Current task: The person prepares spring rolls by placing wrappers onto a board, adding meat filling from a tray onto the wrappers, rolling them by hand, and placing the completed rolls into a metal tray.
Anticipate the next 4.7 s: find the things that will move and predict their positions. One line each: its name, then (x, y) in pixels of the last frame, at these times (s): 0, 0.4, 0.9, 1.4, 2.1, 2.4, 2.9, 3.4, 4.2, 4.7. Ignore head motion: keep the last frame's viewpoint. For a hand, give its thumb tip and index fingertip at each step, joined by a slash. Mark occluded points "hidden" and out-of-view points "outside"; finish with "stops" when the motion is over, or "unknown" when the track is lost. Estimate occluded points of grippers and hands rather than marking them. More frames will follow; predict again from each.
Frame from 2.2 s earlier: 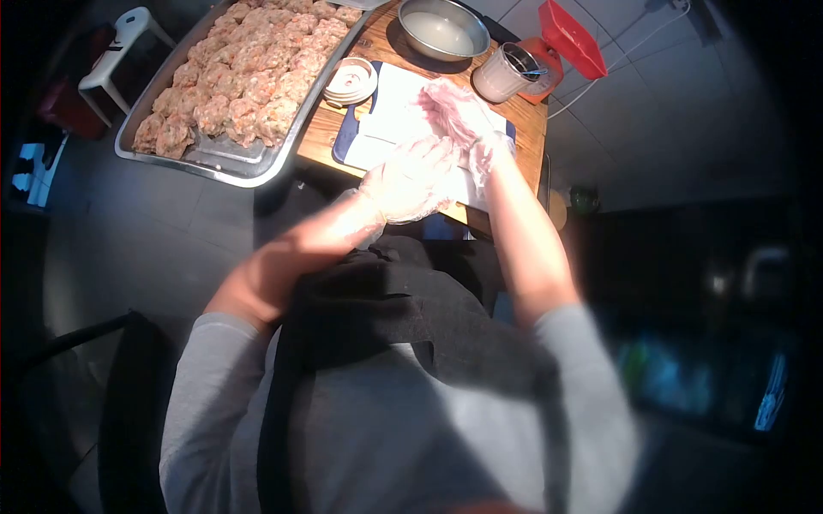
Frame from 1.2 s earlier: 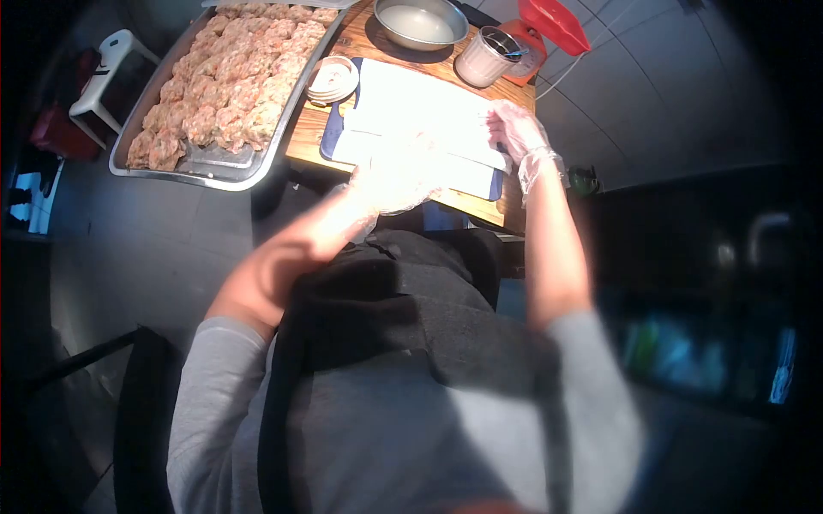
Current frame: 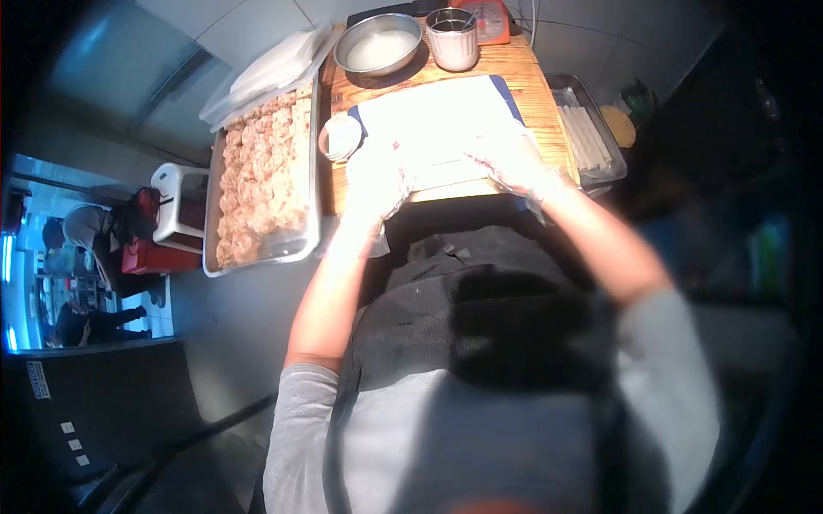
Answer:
rolled spring roll: (435, 154) (438, 145) (438, 130) (439, 106) (416, 29) (415, 85) (420, 92) (420, 121) (416, 123) (415, 131)
left hand: (414, 161)/(404, 157) (402, 155)/(400, 143) (419, 143)/(404, 119) (420, 107)/(413, 99) (450, 41)/(438, 43) (430, 39)/(426, 62) (455, 58)/(443, 49) (459, 68)/(440, 38) (461, 69)/(461, 54) (454, 82)/(452, 58)
right hand: (474, 152)/(468, 145) (462, 149)/(461, 144) (459, 128)/(464, 131) (455, 108)/(459, 102) (454, 52)/(452, 42) (437, 161)/(432, 165) (430, 63)/(367, 35) (414, 61)/(400, 47) (419, 51)/(424, 40) (420, 90)/(412, 64)

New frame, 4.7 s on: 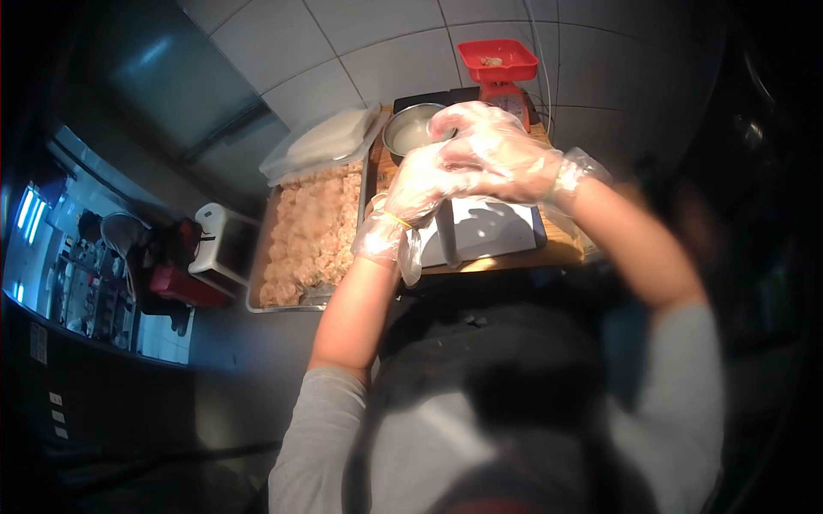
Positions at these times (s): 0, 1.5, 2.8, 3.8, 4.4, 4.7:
rolled spring roll: (445, 212) (442, 171) (453, 160) (452, 208) (466, 204) (486, 215)
left hand: (475, 175)/(475, 155) (483, 162)/(470, 141) (486, 160)/(475, 149) (484, 167)/(475, 173) (378, 140)/(376, 141) (471, 231)/(473, 203)
right hand: (450, 182)/(446, 160) (451, 165)/(443, 159) (460, 159)/(462, 143) (462, 123)/(452, 136) (575, 123)/(551, 108) (500, 222)/(494, 204)

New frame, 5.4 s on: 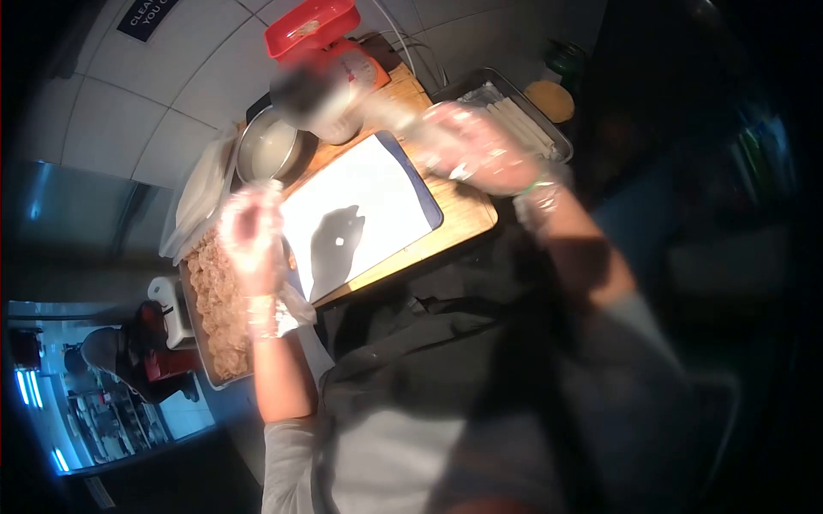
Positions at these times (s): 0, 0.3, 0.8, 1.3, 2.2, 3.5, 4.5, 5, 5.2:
rolled spring roll: (396, 118) (510, 86) (503, 133) (512, 142) hidden hidden hidden hidden hidden
thin white wrapper sheet: (202, 184) (202, 184) (202, 184) (202, 184) (209, 178) (160, 202) (343, 179) (342, 210) (345, 216)
left hand: (274, 204)/(263, 195) (369, 239)/(346, 206) (364, 235)/(350, 196) (367, 234)/(351, 200) (174, 207)/(170, 202) (109, 174)/(106, 153) (246, 239)/(269, 213) (306, 250)/(294, 224) (317, 267)/(297, 240)
right hand: (424, 162)/(413, 132) (506, 104)/(513, 101) (490, 137)/(502, 126) (507, 159)/(514, 147) (419, 179)/(407, 149) (369, 199)/(366, 133) (259, 123)/(252, 120) (397, 171)/(376, 152) (395, 166)/(374, 149)

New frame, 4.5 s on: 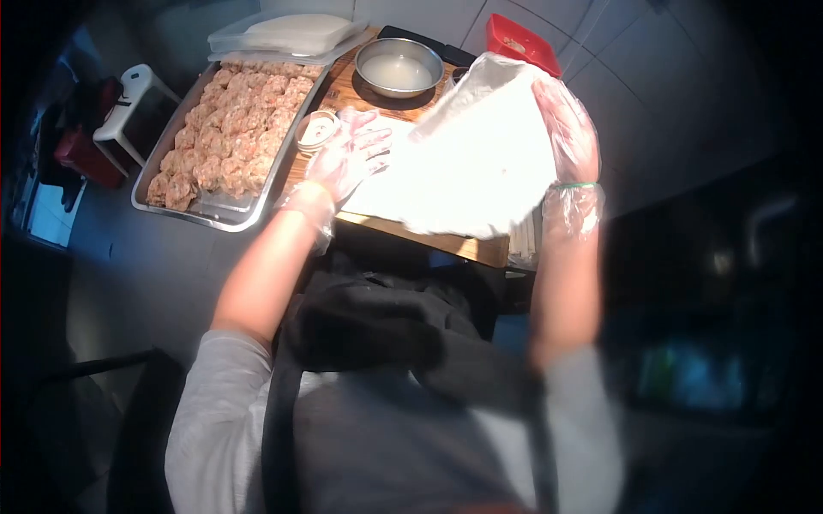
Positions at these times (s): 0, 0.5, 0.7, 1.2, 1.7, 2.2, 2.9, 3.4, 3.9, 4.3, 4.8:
thin white wrapper sheet: (476, 157) (409, 166) (409, 172) (400, 169) stops
portion of meat filling: (180, 193) (180, 193) (180, 193) (180, 193) (180, 189) (184, 191) (184, 193) (183, 189) (304, 97) (400, 174) (401, 189)
left hand: (355, 108)/(376, 111) (362, 165)/(368, 137) (357, 185)/(360, 151) (332, 192)/(328, 157) (183, 202)/(176, 190) (182, 207)/(178, 191) (193, 196)/(185, 195) (179, 206)/(184, 191) (299, 113)/(307, 90) (393, 166)/(384, 147) (399, 183)/(394, 170)
right hand: (536, 94)/(527, 82) (472, 182)/(469, 157) (473, 178)/(468, 153) (484, 174)/(493, 153) (480, 198)/(491, 182) (481, 199)/(489, 186) (483, 197)/(493, 183) (483, 197)/(493, 182) (483, 199)/(492, 184) (493, 199)/(505, 182) (425, 189)/(427, 179)

